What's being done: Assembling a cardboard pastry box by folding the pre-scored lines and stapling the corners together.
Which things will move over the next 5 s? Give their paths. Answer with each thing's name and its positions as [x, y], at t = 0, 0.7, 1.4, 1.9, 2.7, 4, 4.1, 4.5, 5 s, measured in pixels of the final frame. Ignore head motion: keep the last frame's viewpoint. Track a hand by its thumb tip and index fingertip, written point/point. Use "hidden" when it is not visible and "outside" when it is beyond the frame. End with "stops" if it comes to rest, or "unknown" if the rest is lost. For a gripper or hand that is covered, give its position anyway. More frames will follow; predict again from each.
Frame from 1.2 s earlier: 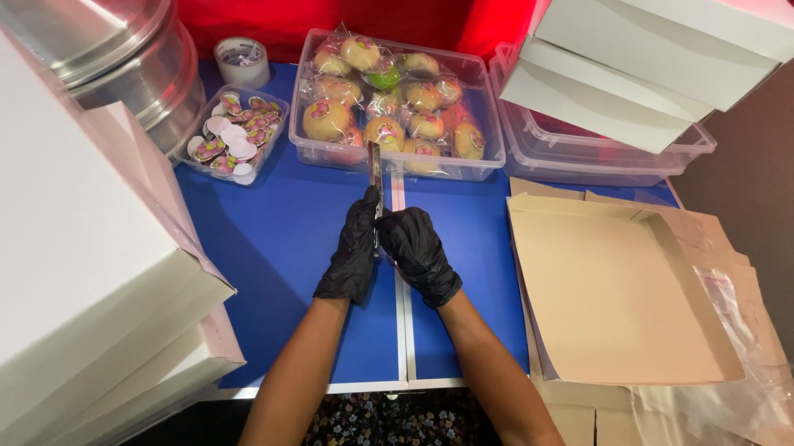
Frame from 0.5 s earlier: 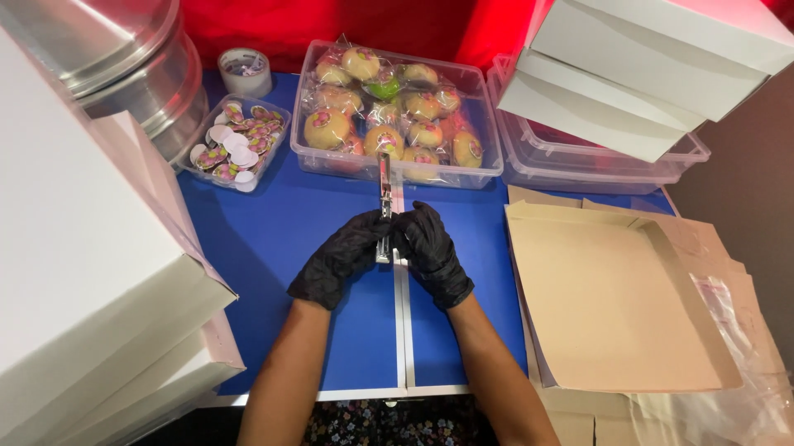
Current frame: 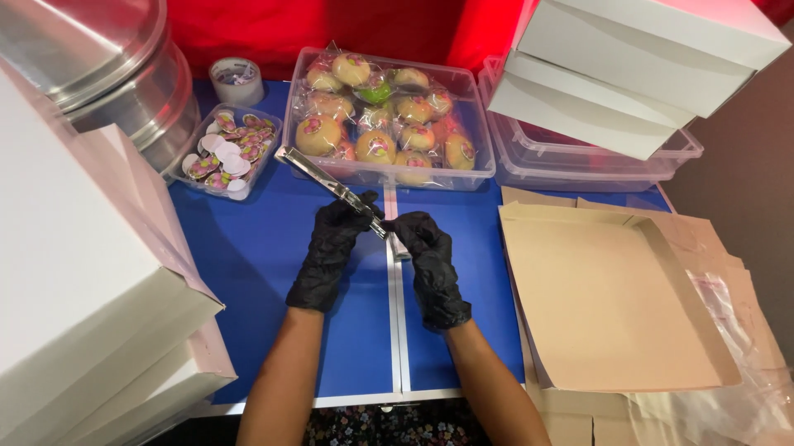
red and silver stapler: [357, 206] [362, 205] [377, 217] [383, 228] [379, 212] [391, 219] [391, 218] [394, 215] [401, 245]
left hand: [373, 221]/[358, 197] [383, 213]/[373, 196] [403, 212]/[394, 212] [404, 232]/[401, 219] [405, 220]/[391, 213] [410, 227]/[408, 218] [410, 227]/[406, 218] [392, 213]/[388, 209] [405, 242]/[411, 218]
right hand: [403, 220]/[396, 221] [403, 217]/[400, 229] [392, 237]/[396, 230] [400, 233]/[394, 232] [399, 231]/[392, 232] [403, 236]/[401, 239] [407, 241]/[400, 242] [422, 212]/[417, 211] [385, 200]/[386, 183]

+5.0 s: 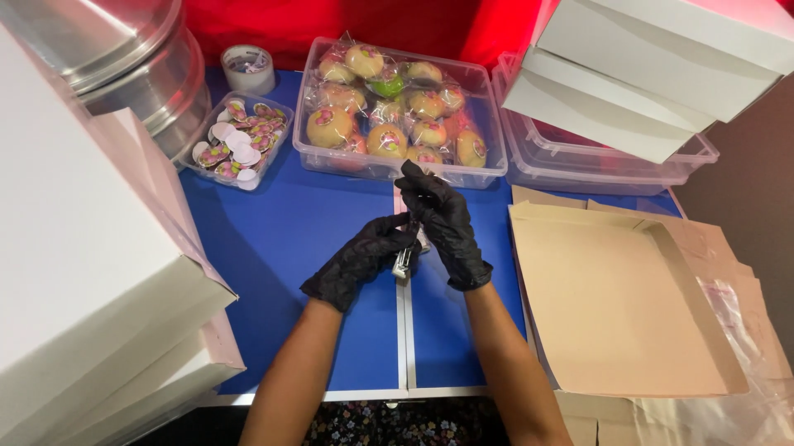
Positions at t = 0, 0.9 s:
red and silver stapler: [408, 243] [400, 222]
right hand: [395, 196]/[397, 179] [402, 257]/[398, 246]

